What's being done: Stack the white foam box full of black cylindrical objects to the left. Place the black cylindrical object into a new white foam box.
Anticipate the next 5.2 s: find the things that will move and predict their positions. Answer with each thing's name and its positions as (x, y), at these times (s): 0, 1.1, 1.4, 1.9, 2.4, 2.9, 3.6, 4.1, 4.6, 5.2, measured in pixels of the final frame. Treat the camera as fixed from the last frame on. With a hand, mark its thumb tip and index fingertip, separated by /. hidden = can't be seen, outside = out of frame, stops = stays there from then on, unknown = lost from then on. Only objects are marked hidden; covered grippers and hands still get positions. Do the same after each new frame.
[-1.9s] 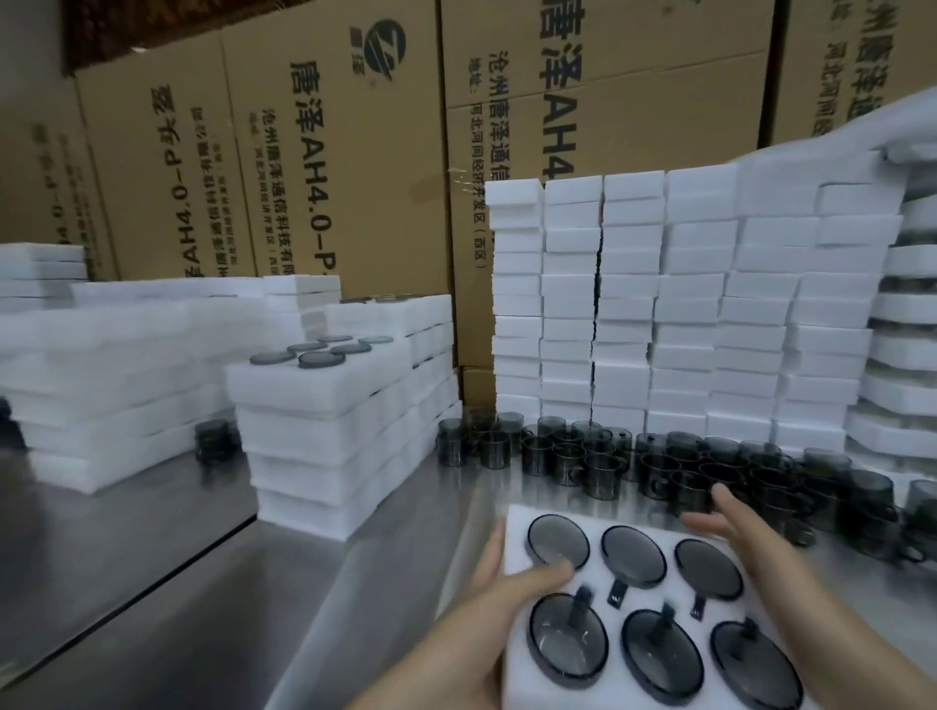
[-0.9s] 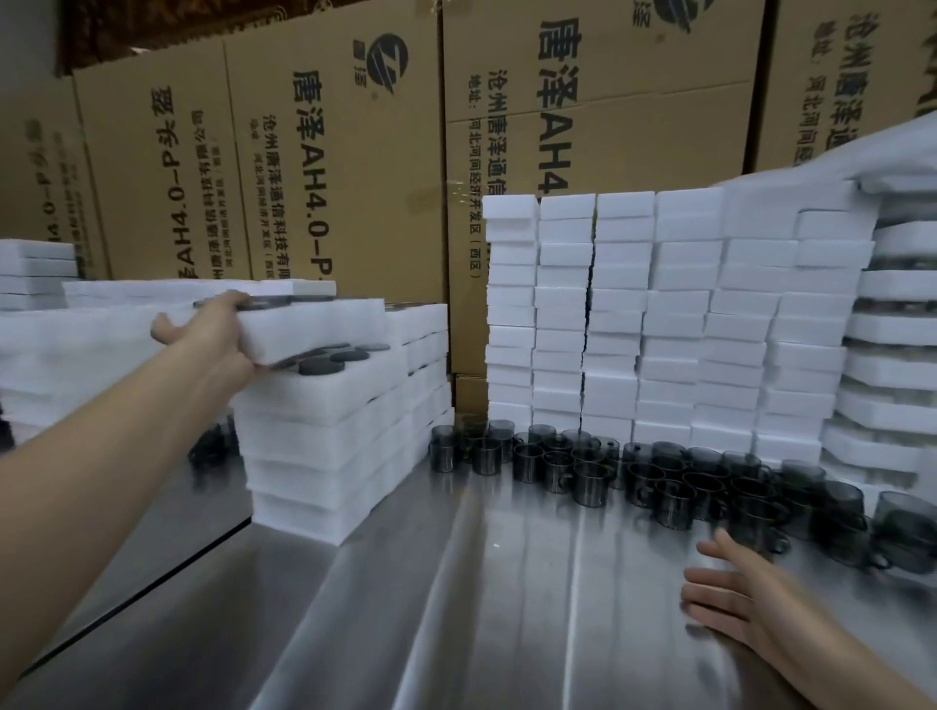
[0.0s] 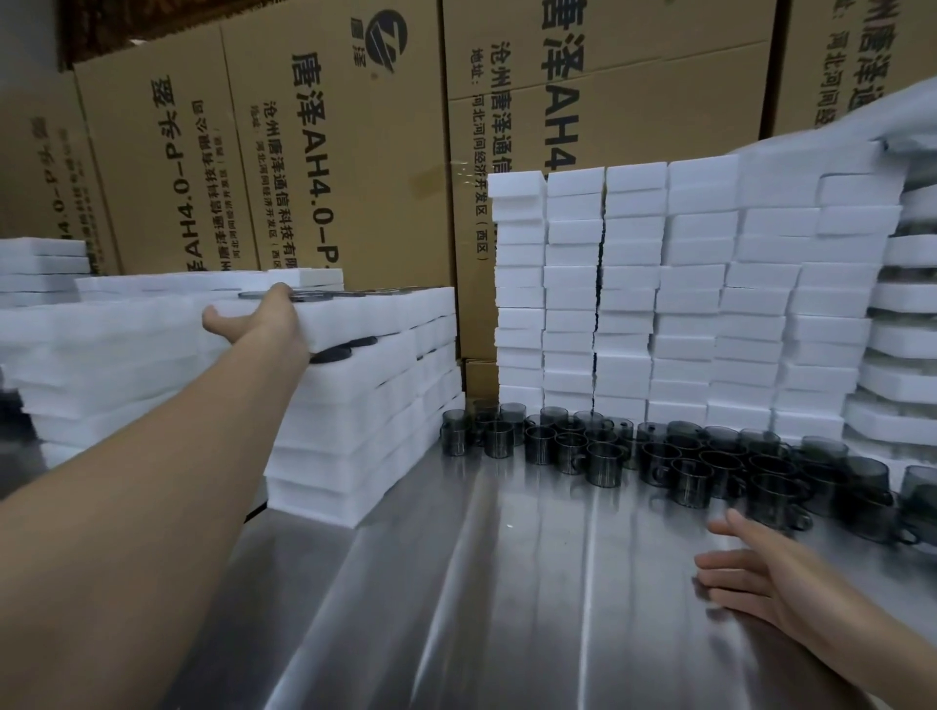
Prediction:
white foam box filled with dark cups: (319, 318) (307, 324) (319, 332) (406, 332) stops
smoky black glass cup: (572, 451) (572, 451) (572, 451) (572, 451) (571, 457) (566, 460) (569, 464) (571, 455) (675, 490) (683, 523)
left hand: (292, 289)/(216, 309) (268, 302)/(214, 310) (416, 361)/(374, 320) (578, 458)/(573, 420) (577, 479)/(572, 440) (584, 475)/(564, 467) (586, 477)/(568, 456) (595, 466)/(563, 428) (696, 527)/(684, 462) (706, 546)/(692, 491)
right hand: (723, 517)/(703, 533) (717, 517)/(695, 536) (717, 516)/(696, 535) (706, 535)/(701, 557) (695, 544)/(692, 561) (693, 544)/(691, 560) (692, 547)/(692, 564) (692, 549)/(691, 564) (800, 507)/(798, 479) outside

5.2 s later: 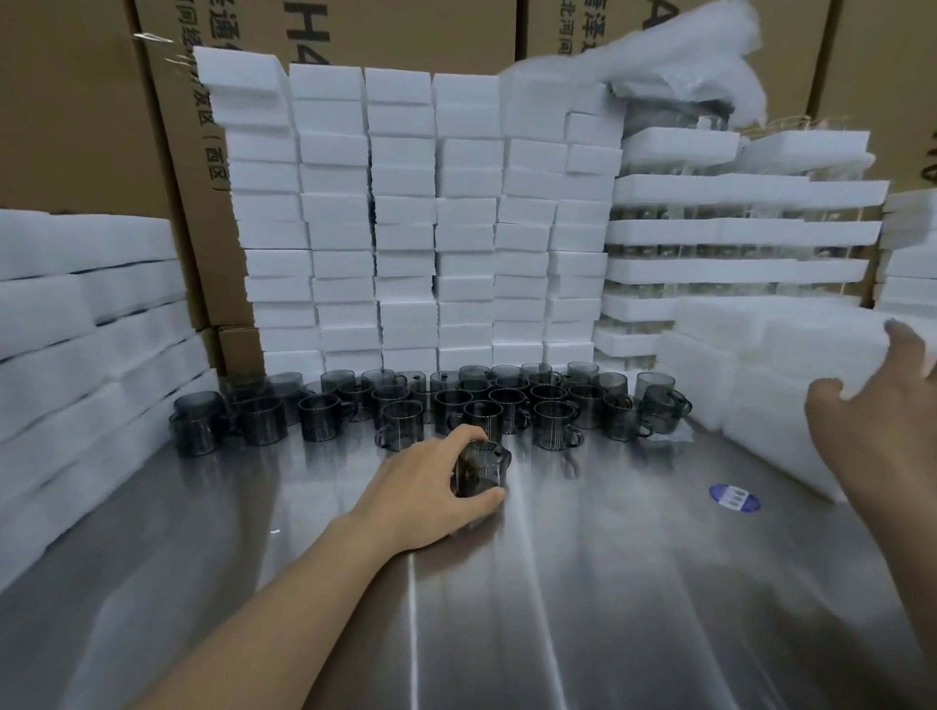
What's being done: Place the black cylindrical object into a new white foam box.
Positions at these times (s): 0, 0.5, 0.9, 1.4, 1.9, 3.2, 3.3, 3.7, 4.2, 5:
white six-hole foam box: (834, 351) (848, 323) (686, 458) (608, 501) (486, 494) (491, 519) (487, 519) (480, 502) (478, 506) (484, 517)
smoky black glass cup: (480, 468) (450, 451) (417, 434) (410, 440) hidden hidden hidden (413, 437) (396, 431) (408, 374)
left hand: (504, 487)/(487, 432) (468, 455)/(445, 404) (417, 445)/(406, 391) (408, 410)/(418, 410) (371, 423)/(380, 411) (470, 444)/(465, 408) (465, 444)/(465, 409) (391, 415)/(369, 396) (414, 419)/(384, 419) (432, 378)/(392, 362)
right hand: (835, 386)/(893, 336) (840, 360)/(858, 348) (533, 420)/(549, 396) (631, 429)/(657, 430) (532, 455)/(535, 450) (499, 434)/(506, 404) (483, 436)/(487, 405) (471, 459)/(481, 416) (466, 462)/(479, 417) (466, 461)/(477, 424)

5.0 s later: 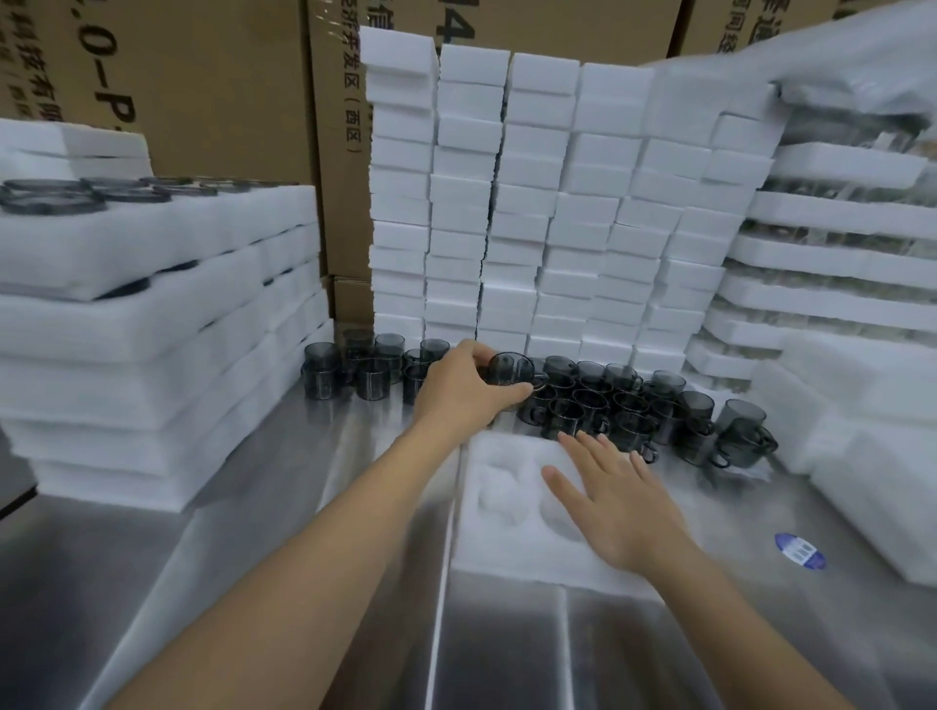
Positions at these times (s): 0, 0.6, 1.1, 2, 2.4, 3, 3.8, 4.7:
smoky black glass cup: (509, 375) (521, 455) (536, 450) (538, 471) (537, 489) (512, 464) (527, 458) (541, 468)
left hand: (532, 386)/(497, 362) (531, 486)/(512, 417) (549, 490)/(519, 406) (553, 511)/(529, 440) (549, 524)/(525, 464) (546, 494)/(513, 410) (542, 508)/(518, 427) (545, 517)/(530, 440)
right hand: (551, 468)/(562, 429) (566, 473)/(566, 445) (588, 465)/(578, 453) (580, 488)/(602, 524) (572, 500)/(607, 535) (565, 488)/(564, 479) (549, 509)/(558, 438) (538, 516)/(543, 456)

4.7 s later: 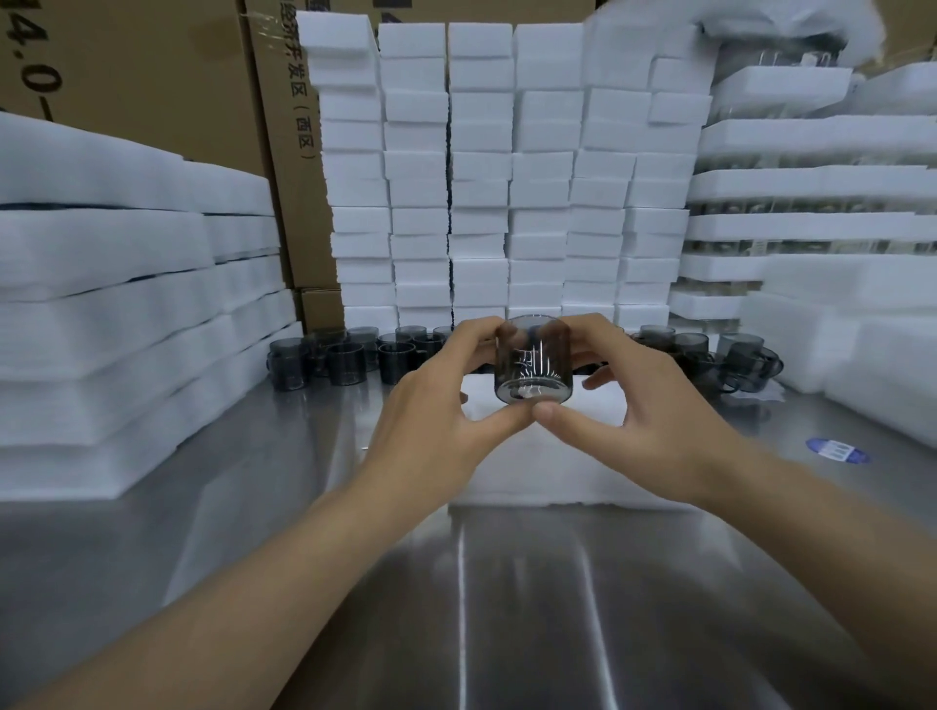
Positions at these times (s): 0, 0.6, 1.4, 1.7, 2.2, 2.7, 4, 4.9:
white six-hole foam box: (565, 442) (565, 432) (580, 415) (582, 416) (580, 416) (580, 415) (553, 456) (552, 466)
smoky black glass cup: (533, 360) (639, 318) (651, 325) (665, 325) (664, 340) (653, 351) (615, 401) (603, 405)
left hand: (545, 403)/(516, 331) (547, 430)/(514, 382) (553, 468)/(494, 316) (551, 470)/(495, 315) (552, 467)/(493, 315) (551, 466)/(493, 313) (478, 387)/(453, 365) (434, 393)/(437, 400)
right hand: (538, 406)/(533, 344) (594, 326)/(638, 340) (627, 288)/(671, 267) (644, 282)/(670, 279) (596, 353)/(639, 321) (630, 314)/(617, 341) (596, 364)/(583, 404) (632, 413)/(640, 376)

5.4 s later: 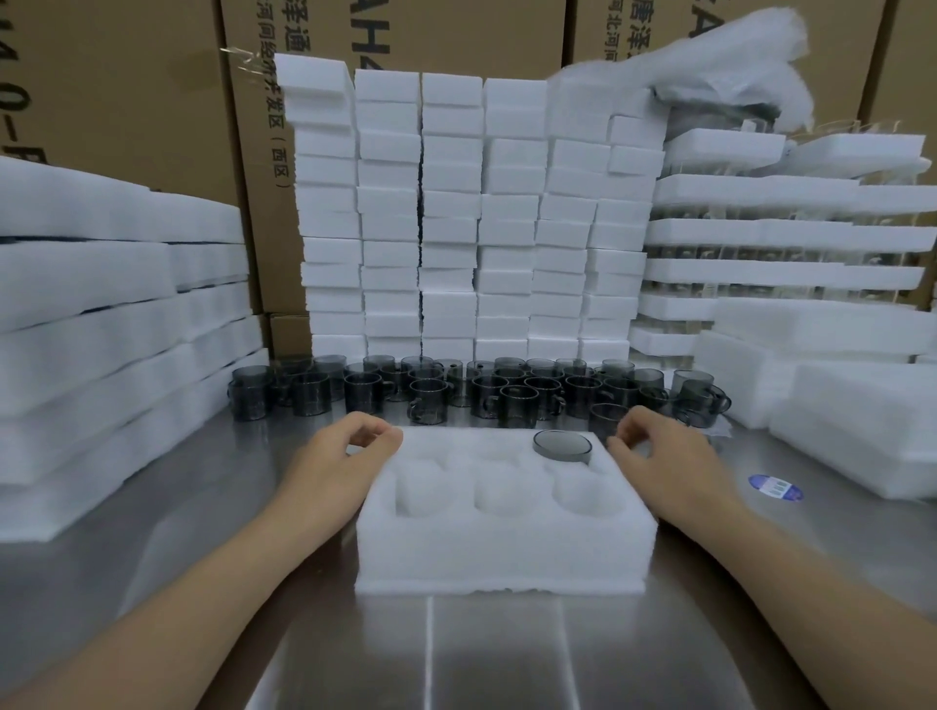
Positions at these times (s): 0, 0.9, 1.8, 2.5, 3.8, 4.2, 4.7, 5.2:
smoky black glass cup: (608, 420) (471, 319) (476, 352) (460, 371) (455, 398) (487, 395) (542, 401) (558, 404)
left hand: (396, 428)/(399, 435) (471, 397)/(422, 301) (478, 407)/(453, 331) (480, 411)/(449, 341) (475, 436)/(467, 368) (492, 441)/(468, 354) (476, 454)/(469, 431) (471, 480)/(460, 457)
right hand: (608, 437)/(615, 443) (513, 372)/(516, 357) (519, 374)/(509, 372) (503, 402)/(480, 398) (478, 424)/(480, 352) (471, 403)/(484, 372) (520, 367)/(562, 390) (526, 366)/(585, 391)

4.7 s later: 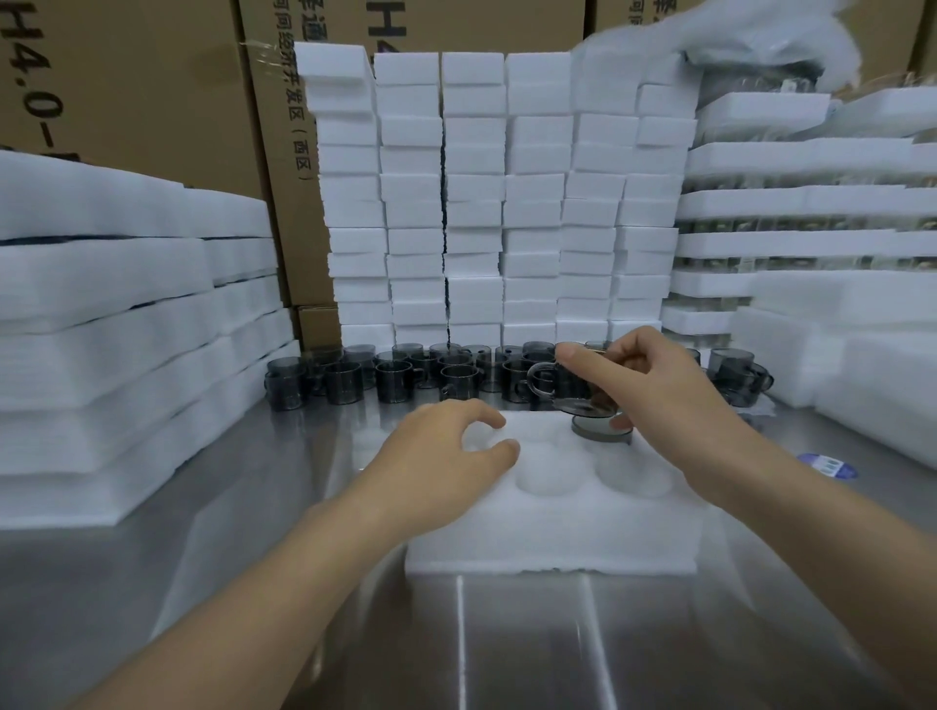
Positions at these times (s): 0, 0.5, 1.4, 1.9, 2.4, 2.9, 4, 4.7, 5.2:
white six-hole foam box: (550, 490) (545, 501) (520, 505) (523, 505) (520, 506) (536, 507) stops
smoky black glass cup: (583, 381) (600, 383) (599, 454) (599, 468) (612, 482) (626, 497) stops
smoky black glass cup: hidden hidden hidden hidden hidden (660, 387) (667, 330) (479, 304) (532, 275)
left hand: (515, 435)/(506, 414) (514, 461)/(499, 439) (492, 444)/(475, 443) (494, 442)/(481, 440) (503, 433)/(486, 448) (493, 435)/(499, 430) (486, 415)/(491, 411) (510, 339)/(470, 272) (459, 298)/(498, 342)
right hand: (561, 346)/(602, 369) (565, 345)/(626, 369) (549, 431)/(591, 428) (523, 416)/(564, 412) (498, 435)/(487, 373) (628, 386)/(628, 386) (641, 361)/(625, 373) (540, 382)/(523, 349) (573, 323)/(561, 335)

